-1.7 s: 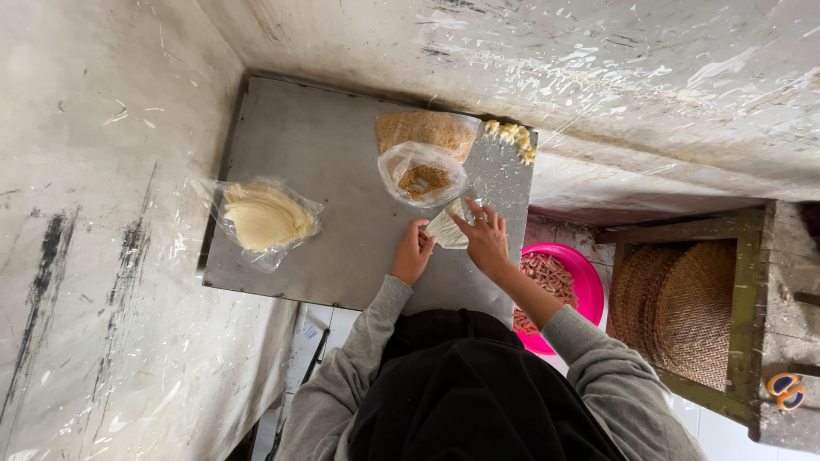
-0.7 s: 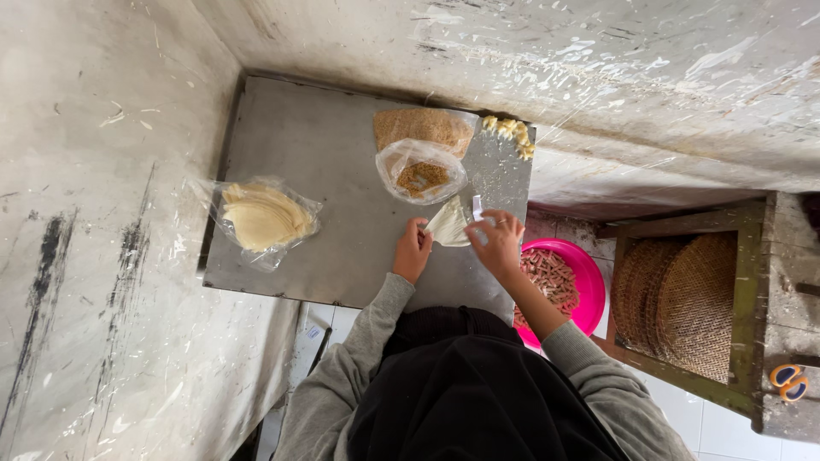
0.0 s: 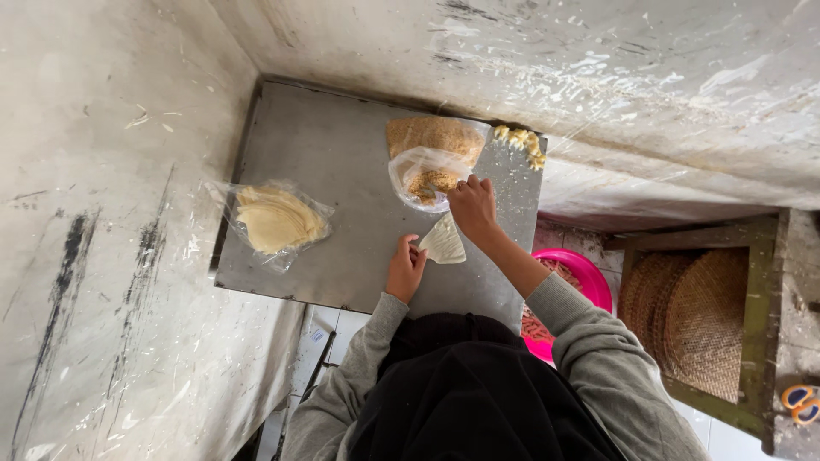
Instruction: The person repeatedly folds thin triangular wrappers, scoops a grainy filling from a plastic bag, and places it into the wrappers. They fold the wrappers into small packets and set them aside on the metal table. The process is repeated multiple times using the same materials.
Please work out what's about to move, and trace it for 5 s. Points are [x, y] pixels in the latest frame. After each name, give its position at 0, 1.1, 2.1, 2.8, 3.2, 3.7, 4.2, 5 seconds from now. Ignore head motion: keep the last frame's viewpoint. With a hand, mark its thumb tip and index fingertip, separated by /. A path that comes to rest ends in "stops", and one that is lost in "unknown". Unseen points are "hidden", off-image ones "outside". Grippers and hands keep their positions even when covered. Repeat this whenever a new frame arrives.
thin triangular wrapper: [443, 242] [439, 240] [438, 248] [434, 255] [432, 253] [435, 243] [435, 242] [436, 236]
small flat scoop with white end: [443, 195] [443, 235] [484, 220] [485, 206] stops
left hand: [426, 251]/[416, 238] [422, 249]/[412, 235] [419, 260]/[409, 246] [425, 285]/[420, 272] [421, 279]/[422, 267] [428, 259]/[424, 254] [428, 255]/[425, 252] [431, 249]/[426, 248]
right hand: [455, 199]/[454, 201] [451, 238]/[453, 237] [497, 231]/[499, 214] [441, 276]/[445, 255] [438, 274]/[435, 253] [437, 265]/[436, 243] [446, 261]/[438, 253] [441, 248]/[442, 242]

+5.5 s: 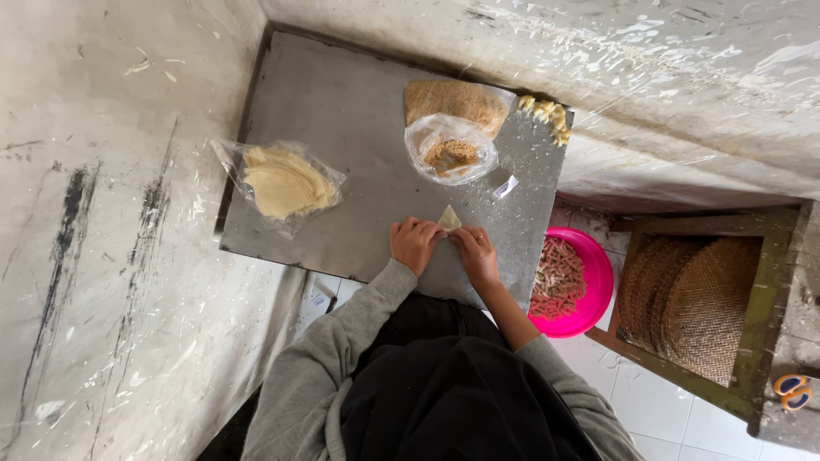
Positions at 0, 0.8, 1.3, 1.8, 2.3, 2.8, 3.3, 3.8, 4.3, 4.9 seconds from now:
thin triangular wrapper: [448, 222] [449, 213] [452, 212] [458, 208] [580, 273] hidden hidden hidden hidden hidden
clear plastic bag of wrappers: [286, 182] [286, 182] [286, 182] [286, 182] [286, 182] [286, 182] [306, 177] [302, 167] [327, 199] [305, 219]
left hand: [444, 231]/[439, 230] [442, 213]/[437, 214] [447, 211]/[442, 210] [439, 207]/[433, 197] [465, 254]/[457, 281] [314, 226]/[283, 227] [283, 181]/[286, 184] [286, 170]/[305, 158] [306, 197]/[331, 187] [292, 221]/[309, 206]
right hand: [454, 237]/[453, 232] [460, 218]/[460, 213] [464, 223]/[458, 211] [466, 219]/[470, 200] [585, 283]/[586, 277] [551, 228]/[550, 221] [364, 196]/[359, 182] [324, 182]/[320, 163] [346, 193]/[341, 191] [446, 172]/[436, 169]

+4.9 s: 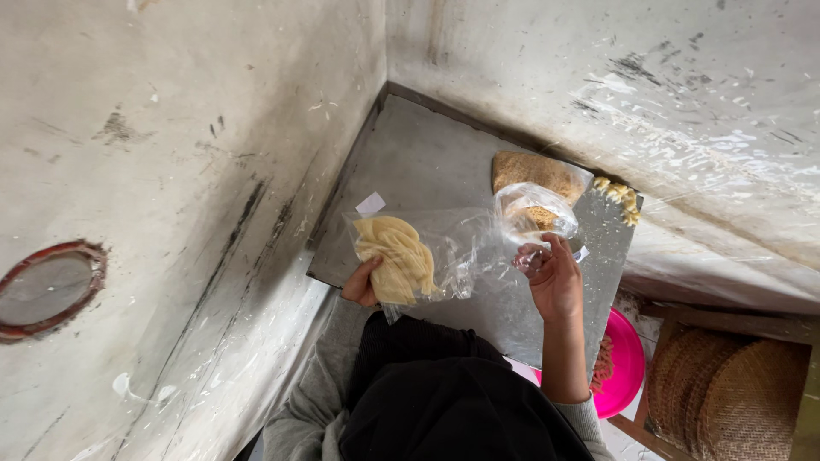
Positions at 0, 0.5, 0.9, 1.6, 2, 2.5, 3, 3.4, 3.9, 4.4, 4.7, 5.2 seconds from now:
clear plastic bag of wrappers: [400, 259] [423, 266] [425, 273] [421, 296] [422, 291] [375, 261] [376, 250] [392, 247] [391, 242] [386, 238] [387, 234] [380, 231]
small stack of triangular wrappers: hidden hidden hidden [440, 289] [435, 283] [482, 269] [498, 283] [498, 283] [498, 283] [492, 283] [492, 299] [494, 298]
left hand: [378, 257]/[390, 247] [397, 267]/[406, 247] [403, 276]/[411, 257] [411, 296]/[419, 272] [402, 281]/[414, 266] [362, 253]/[360, 246] [362, 245]/[356, 225] [379, 255]/[392, 219] [373, 251]/[377, 233] [382, 231]/[376, 212] [388, 227]/[374, 192] [463, 296]/[459, 270]
right hand: [551, 243]/[541, 238] [499, 299]/[480, 259] [465, 271]/[457, 250] [430, 264]/[430, 254] [434, 253]/[441, 249] [498, 262]/[492, 247] [424, 278]/[452, 215] [407, 267]/[399, 226] [413, 222]/[405, 200] [492, 275]/[487, 249] [488, 291]/[485, 266] [495, 298]/[496, 286]

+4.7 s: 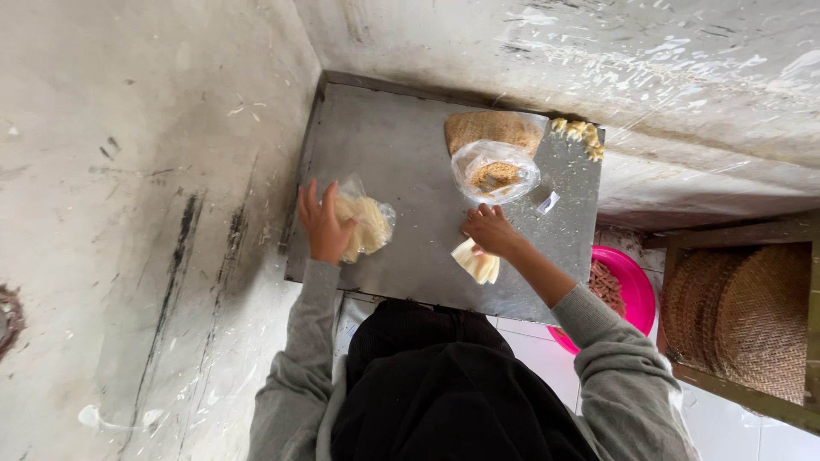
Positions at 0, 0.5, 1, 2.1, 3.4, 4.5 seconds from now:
small stack of triangular wrappers: [477, 261] [473, 260] [461, 223] [459, 192] [447, 211] [443, 211]
thin triangular wrapper: hidden hidden hidden hidden [447, 229] [533, 240]
left hand: [358, 215]/[334, 185] [446, 265]/[437, 240] [444, 232]/[446, 222] [451, 246]/[447, 205] [438, 225]/[427, 216] [518, 239]/[508, 219]
right hand: [475, 254]/[467, 231] [479, 260]/[478, 247] [480, 234]/[476, 209] [469, 213]/[470, 190] [455, 228]/[465, 224] [554, 241]/[559, 229]

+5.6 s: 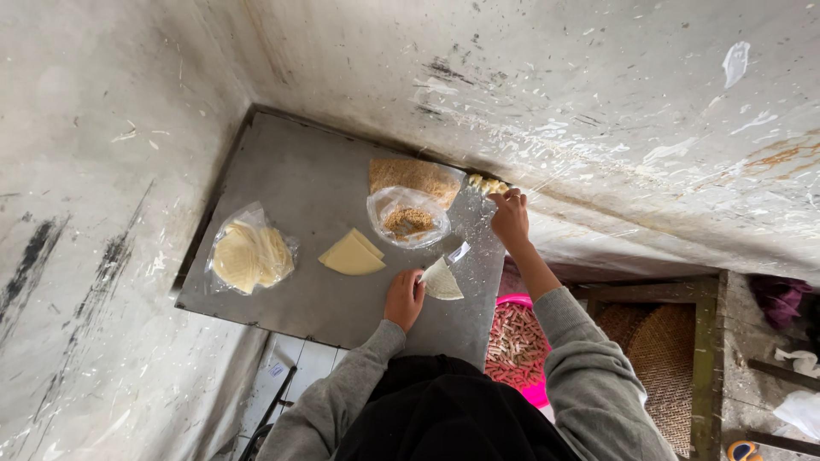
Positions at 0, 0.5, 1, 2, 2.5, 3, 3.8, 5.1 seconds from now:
small flat scoop with white end: [457, 251] [457, 251] [457, 251] [457, 251] [457, 251] [457, 251] [457, 251] [395, 221]
thin triangular wrapper: [441, 280] [442, 281] [430, 281] [426, 283] stops
left hand: [423, 282]/[420, 273] [424, 283]/[421, 273] [416, 284]/[408, 271] stops
right hand: [504, 213]/[487, 197] [494, 214]/[482, 200] [445, 278]/[433, 258] [453, 280]/[426, 259] [456, 293]/[430, 268] [459, 306]/[442, 285] [463, 296]/[456, 283] [400, 221]/[402, 218]

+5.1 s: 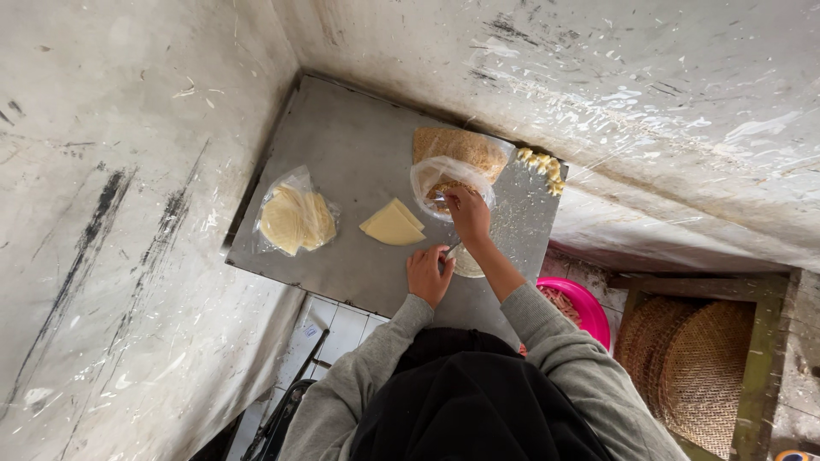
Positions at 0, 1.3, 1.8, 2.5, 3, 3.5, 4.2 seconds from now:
small flat scoop with white end: [442, 197] [471, 260] [491, 248] [495, 238] stops
left hand: [453, 260]/[445, 249] [450, 265]/[444, 250] [451, 269]/[445, 250] [459, 283]/[453, 257] [455, 283]/[455, 256] [454, 264]/[453, 260] [460, 266]/[450, 255]
right hand: [447, 197]/[449, 194] [487, 268]/[484, 267] [502, 248]/[498, 241] [476, 277]/[484, 268] [474, 283]/[467, 269] [462, 286]/[467, 264] [462, 267]/[477, 248]

